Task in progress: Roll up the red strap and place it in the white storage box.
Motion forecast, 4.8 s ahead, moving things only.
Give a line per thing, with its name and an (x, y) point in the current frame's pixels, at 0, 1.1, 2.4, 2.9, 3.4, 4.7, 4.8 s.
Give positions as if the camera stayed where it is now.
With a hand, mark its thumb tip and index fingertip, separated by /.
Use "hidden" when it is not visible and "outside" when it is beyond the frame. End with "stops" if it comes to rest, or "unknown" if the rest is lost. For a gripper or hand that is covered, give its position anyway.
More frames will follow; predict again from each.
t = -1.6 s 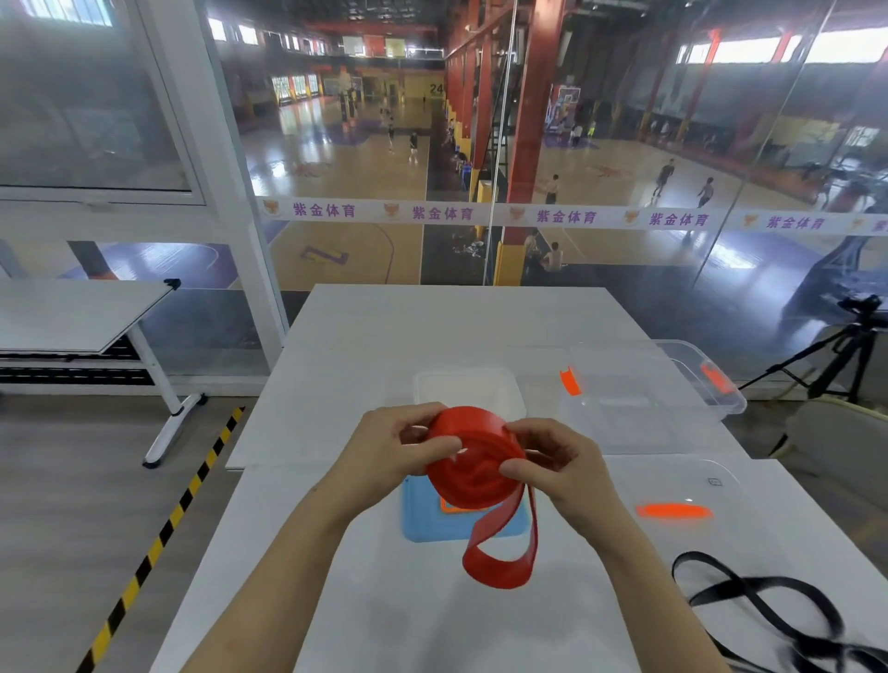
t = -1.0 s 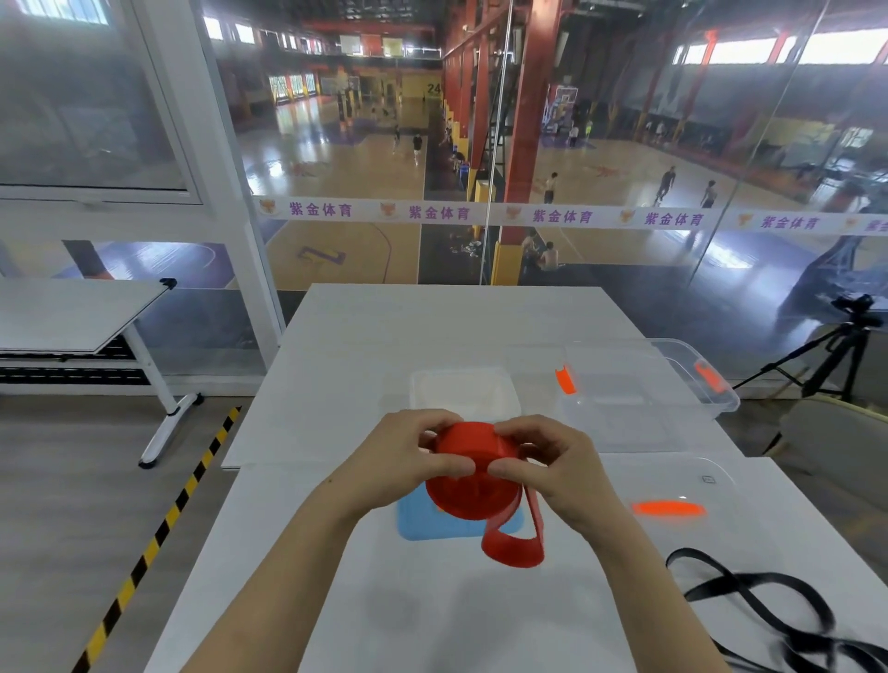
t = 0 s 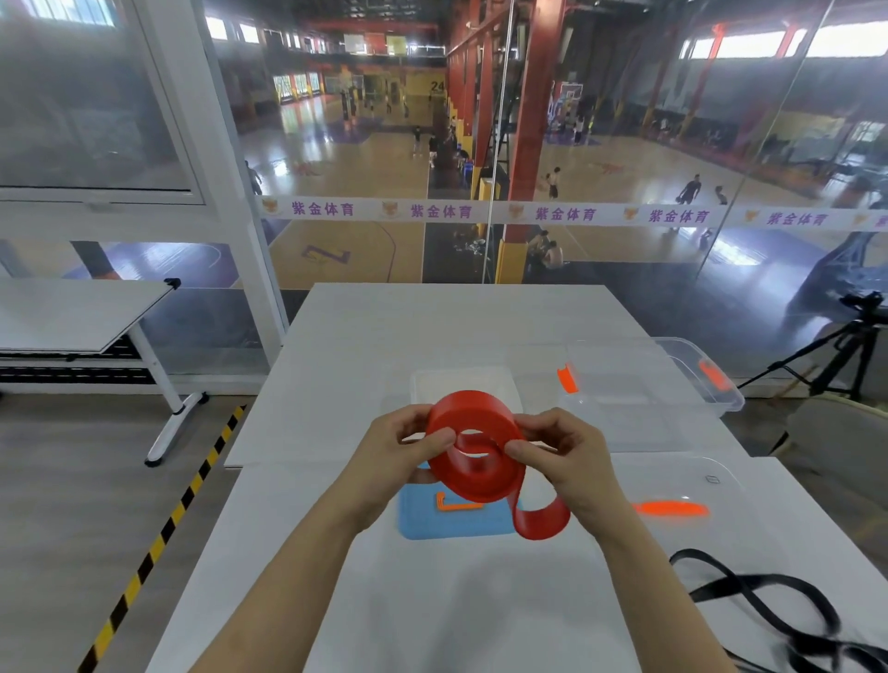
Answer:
red strap: (476, 450) (523, 471) (452, 398) (448, 383) (448, 387) (445, 399) (443, 404)
left hand: (454, 428)/(457, 413) (510, 462)/(510, 444) (432, 382)/(436, 388) (436, 372)/(438, 381) (434, 381)/(436, 386) (415, 388)/(407, 379) (413, 389)/(405, 379)
right hand: (507, 450)/(515, 428) (544, 452)/(543, 430) (474, 390)/(481, 376) (463, 373)/(465, 363) (457, 378)/(461, 368) (456, 388)/(462, 387) (452, 393)/(458, 391)

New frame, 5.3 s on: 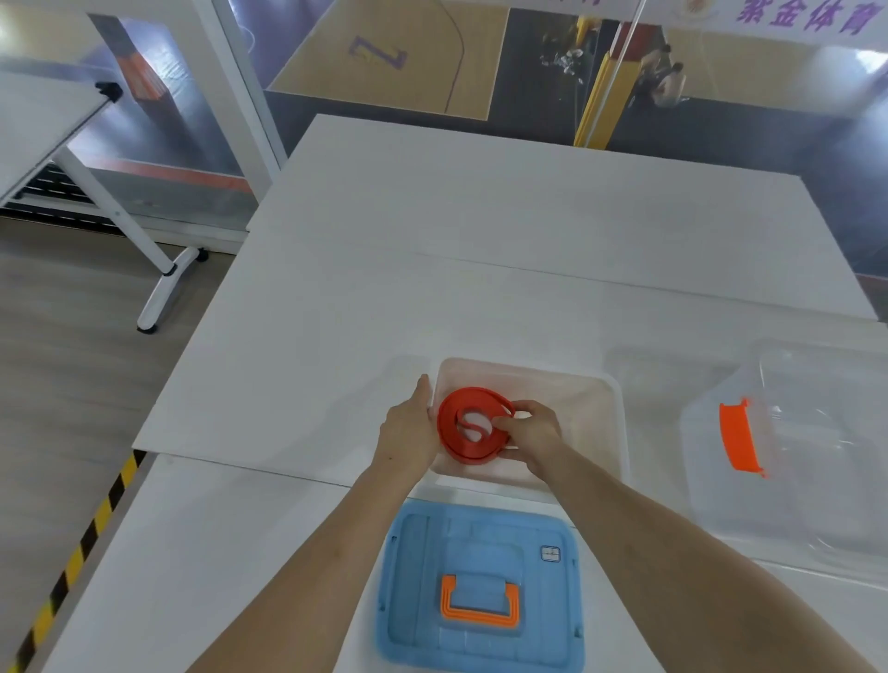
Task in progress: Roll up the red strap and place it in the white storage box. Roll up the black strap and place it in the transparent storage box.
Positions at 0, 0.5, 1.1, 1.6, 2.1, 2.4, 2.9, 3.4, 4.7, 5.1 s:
left hand: (426, 407)/(424, 380) (426, 412)/(426, 404) (516, 550)/(516, 489) outside outside outside outside outside unknown
right hand: (494, 424)/(503, 408) (498, 420)/(521, 395) (608, 599)/(609, 551) outside outside outside outside unknown

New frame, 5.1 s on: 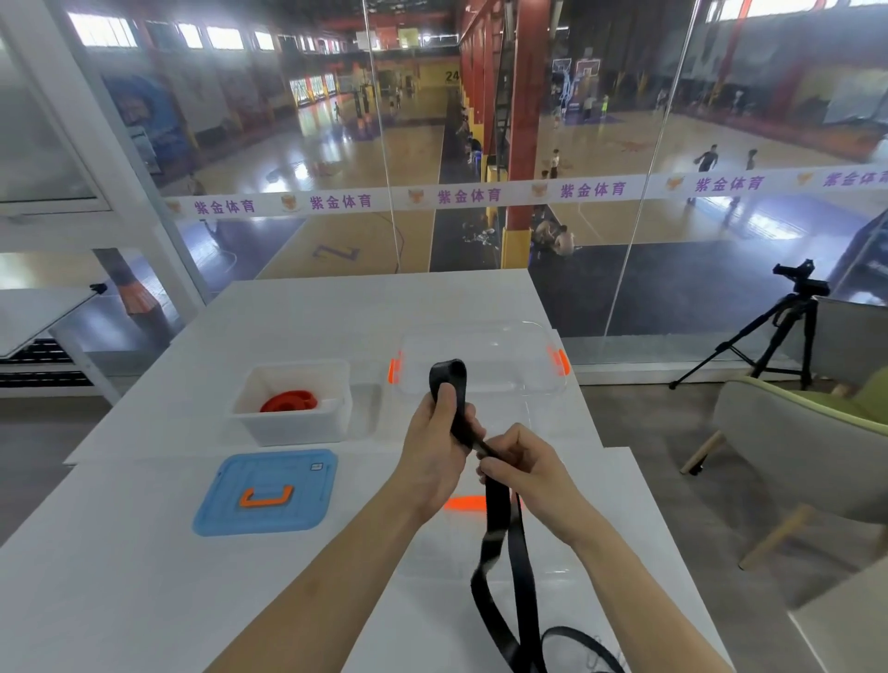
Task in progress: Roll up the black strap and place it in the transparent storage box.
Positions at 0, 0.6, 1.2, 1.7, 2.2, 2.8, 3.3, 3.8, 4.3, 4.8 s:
black strap: (497, 502) (522, 492) (530, 507) (531, 508) (516, 512) (501, 509) (495, 501) (509, 470) (496, 479) (498, 479)
left hand: (449, 386)/(465, 400) (413, 420)/(435, 377) (425, 413)/(437, 395) (455, 451)/(458, 450) (485, 479)/(479, 467) (461, 432)/(467, 411) (457, 415)/(465, 396) (448, 424)/(454, 407) (477, 465)/(480, 432) (492, 467)/(505, 466)
right hand: (482, 465)/(495, 460) (501, 440)/(497, 425) (497, 467)/(500, 449) (505, 455)/(508, 441) (492, 468)/(495, 451) (497, 481)/(508, 454) (495, 483)/(507, 459) (519, 456)/(531, 440) (513, 480)/(519, 462) (507, 489)/(514, 460)

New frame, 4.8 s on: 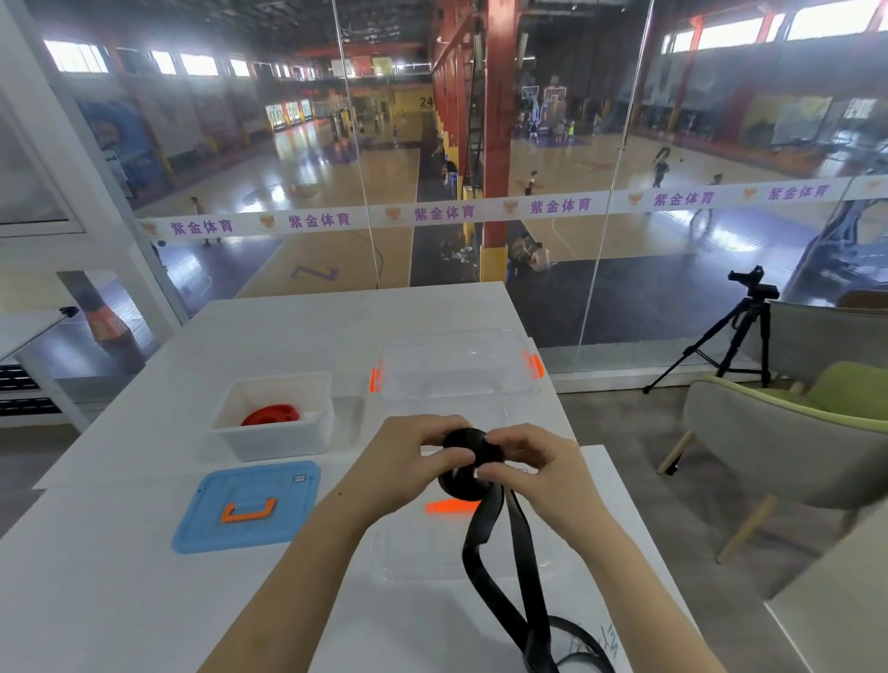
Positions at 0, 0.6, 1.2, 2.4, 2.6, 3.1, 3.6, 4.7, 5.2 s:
black strap: (476, 472) (477, 473) (478, 447) (485, 446) (486, 428) (481, 405) (485, 397) (485, 377) (481, 385)
left hand: (467, 450)/(478, 448) (473, 462)/(484, 445) (453, 438)/(464, 400) (465, 423)/(481, 411) (460, 412)/(472, 396) (455, 394)/(466, 371) (451, 387)/(466, 372) (455, 383)/(467, 361) (464, 369)/(473, 352)
right hand: (481, 470)/(486, 443) (488, 465)/(491, 447) (500, 447)/(506, 426) (502, 456)/(510, 419) (510, 438)/(524, 415) (509, 408)/(514, 389) (509, 406)/(519, 380) (510, 375)/(518, 344) (503, 397)/(511, 353)

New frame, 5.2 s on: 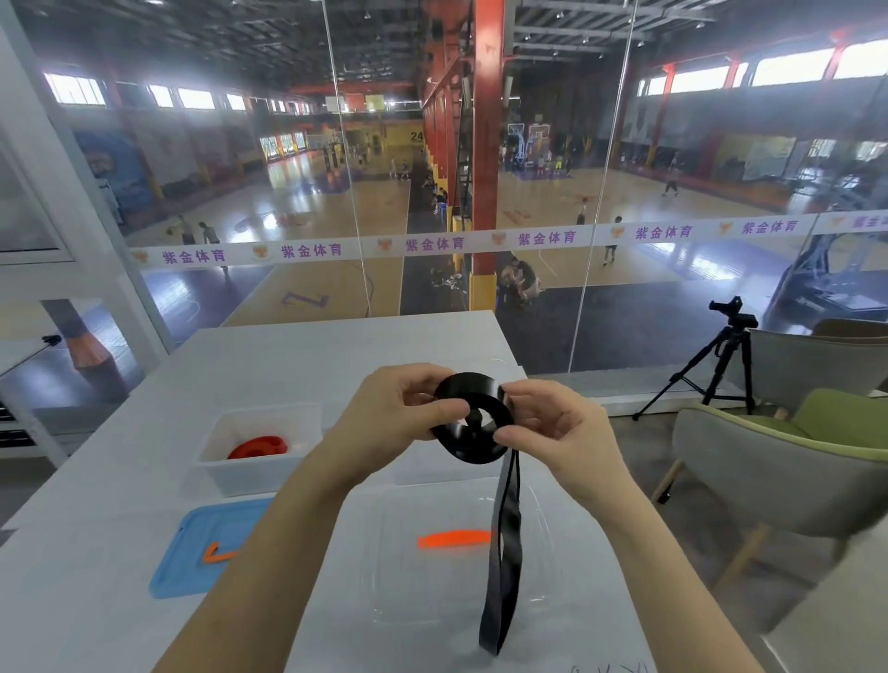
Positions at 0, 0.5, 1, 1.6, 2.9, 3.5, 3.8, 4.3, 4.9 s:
black strap: (475, 420) (478, 437) (484, 432) (485, 433) (487, 444) (490, 448) (486, 462) (491, 457) (493, 453)
left hand: (457, 405)/(466, 388) (463, 421)/(472, 402) (455, 422)/(455, 415) (466, 415)/(469, 402) (469, 441)/(476, 410) (475, 432)/(481, 416) (475, 460)/(480, 428) (468, 448)/(472, 437) (472, 444)/(478, 428)
right hand: (496, 433)/(503, 390) (494, 426)/(495, 395) (506, 432)/(513, 404) (510, 436)/(519, 406) (516, 455)/(512, 424) (513, 464)/(509, 433) (510, 476)/(506, 452) (514, 470)/(510, 443) (519, 464)/(514, 431)

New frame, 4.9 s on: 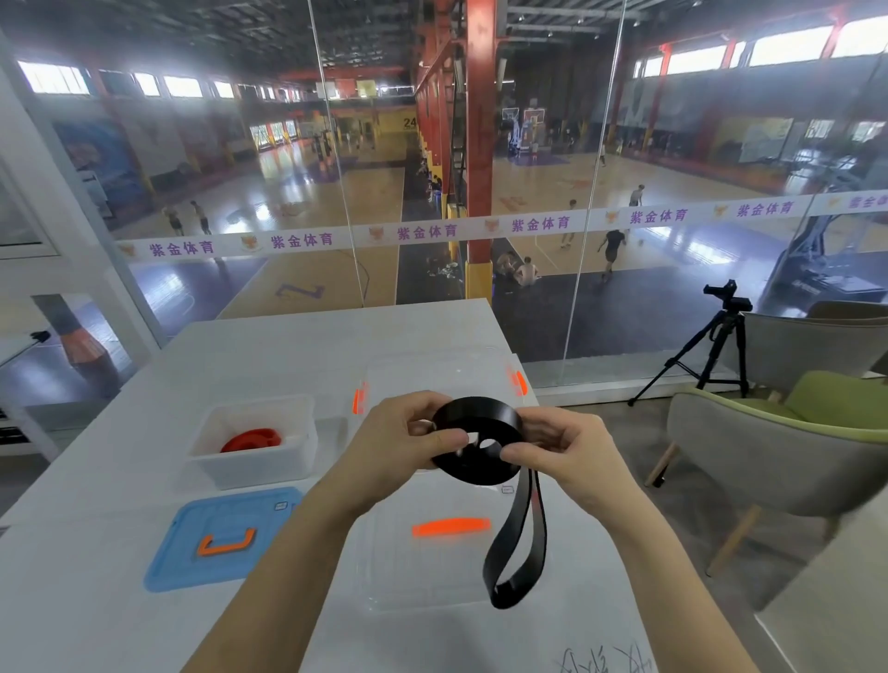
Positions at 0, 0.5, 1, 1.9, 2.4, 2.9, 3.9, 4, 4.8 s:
black strap: (479, 443) (478, 464) (477, 461) (476, 476) (476, 455) (465, 424) (358, 428) (348, 421) (382, 383)
left hand: (457, 435)/(463, 418) (470, 462)/(476, 441) (457, 459)/(461, 414) (463, 466)/(469, 453) (448, 451)/(458, 420) (439, 417)/(452, 403) (329, 407)/(347, 400) (319, 404)/(336, 396) (359, 377)/(370, 375)
right hand: (505, 453)/(501, 420) (491, 468)/(485, 439) (500, 469)/(496, 444) (485, 479)/(478, 455) (501, 451)/(498, 425) (502, 437)/(511, 411) (398, 410)/(396, 400) (387, 405)/(380, 392) (403, 385)/(407, 366)

